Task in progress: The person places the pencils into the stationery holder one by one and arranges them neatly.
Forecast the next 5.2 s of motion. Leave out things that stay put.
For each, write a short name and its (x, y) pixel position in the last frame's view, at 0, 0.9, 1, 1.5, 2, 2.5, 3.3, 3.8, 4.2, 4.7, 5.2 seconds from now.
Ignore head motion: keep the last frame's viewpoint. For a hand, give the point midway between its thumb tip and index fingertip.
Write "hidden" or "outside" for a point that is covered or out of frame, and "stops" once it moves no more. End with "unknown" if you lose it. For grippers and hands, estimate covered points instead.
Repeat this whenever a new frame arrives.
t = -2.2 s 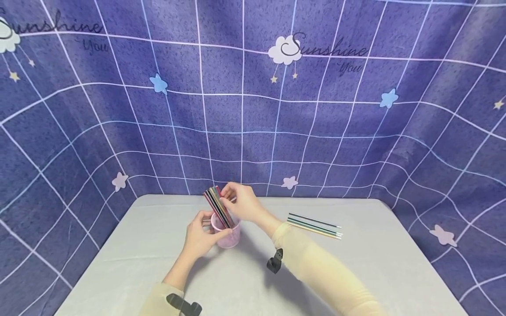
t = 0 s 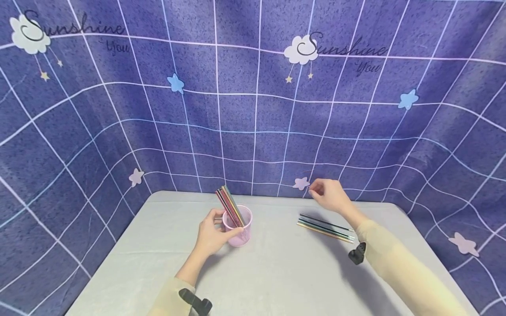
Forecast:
dark navy pencil: (326, 223) (326, 223) (326, 223) (324, 222) (321, 206) (284, 186) (240, 190) (236, 199) (235, 203) (234, 206) (235, 208)
right hand: (304, 191) (317, 212) (318, 215) (320, 223) (315, 206) (280, 187) (238, 193) (233, 201) stops

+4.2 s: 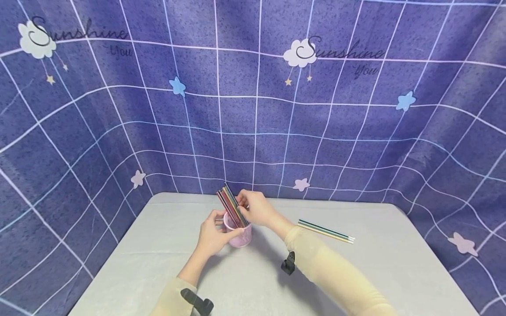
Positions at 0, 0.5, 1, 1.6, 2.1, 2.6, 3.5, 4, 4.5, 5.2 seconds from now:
dark teal pencil: (325, 228) (325, 228) (325, 228) (325, 228) (325, 228) (325, 228) (322, 227) (322, 227) (319, 203) (274, 177)
right hand: (234, 205) (232, 207) (233, 205) (255, 186) (284, 186) (302, 187) (316, 227) (317, 228) (315, 204) (269, 179)

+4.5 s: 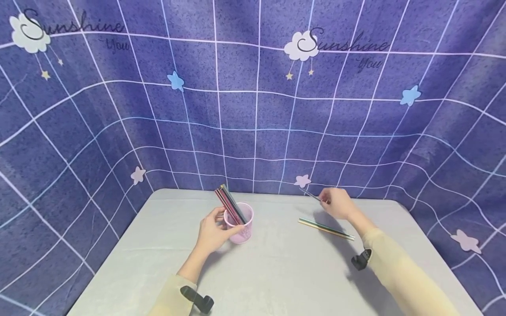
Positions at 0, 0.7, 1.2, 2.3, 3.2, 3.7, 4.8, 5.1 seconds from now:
dark teal pencil: (320, 200) (275, 174) (247, 181) (236, 201) stops
right hand: (316, 201) (270, 176) (242, 181) (233, 202) (232, 203) (266, 184) (315, 217) (313, 224)

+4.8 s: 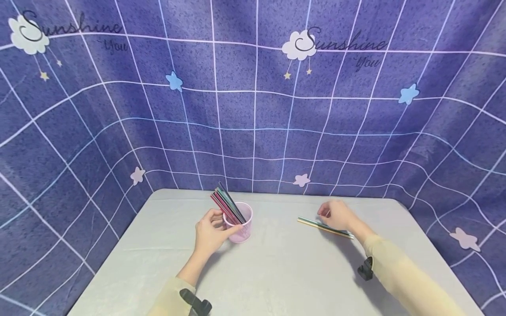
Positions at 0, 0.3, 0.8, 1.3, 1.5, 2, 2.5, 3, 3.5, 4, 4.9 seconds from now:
green pencil: (325, 226) (322, 226) (322, 227) (324, 212) (316, 205) (277, 182) (250, 184) (239, 195) (234, 201) (233, 205) hidden
right hand: (314, 216) (312, 223) (311, 227) (311, 210) (303, 200) (270, 180) (245, 180) (233, 192) (228, 199) (228, 204) (256, 186)

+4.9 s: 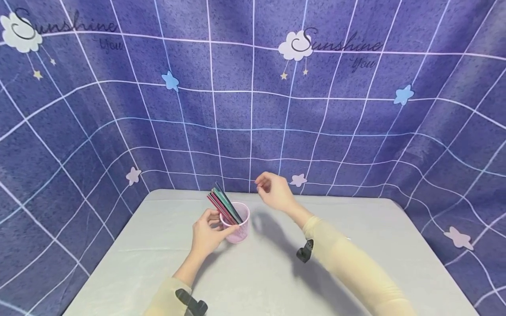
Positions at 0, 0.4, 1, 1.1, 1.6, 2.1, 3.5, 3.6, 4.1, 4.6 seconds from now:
yellow pencil: (320, 230) (320, 230) (320, 230) (320, 230) (316, 229) (315, 221) (245, 191) (244, 194) (238, 200) (232, 200)
right hand: (253, 187) (272, 189) (302, 209) (303, 213) (305, 227) (304, 219) (239, 185) (236, 188) (230, 196) (225, 196)

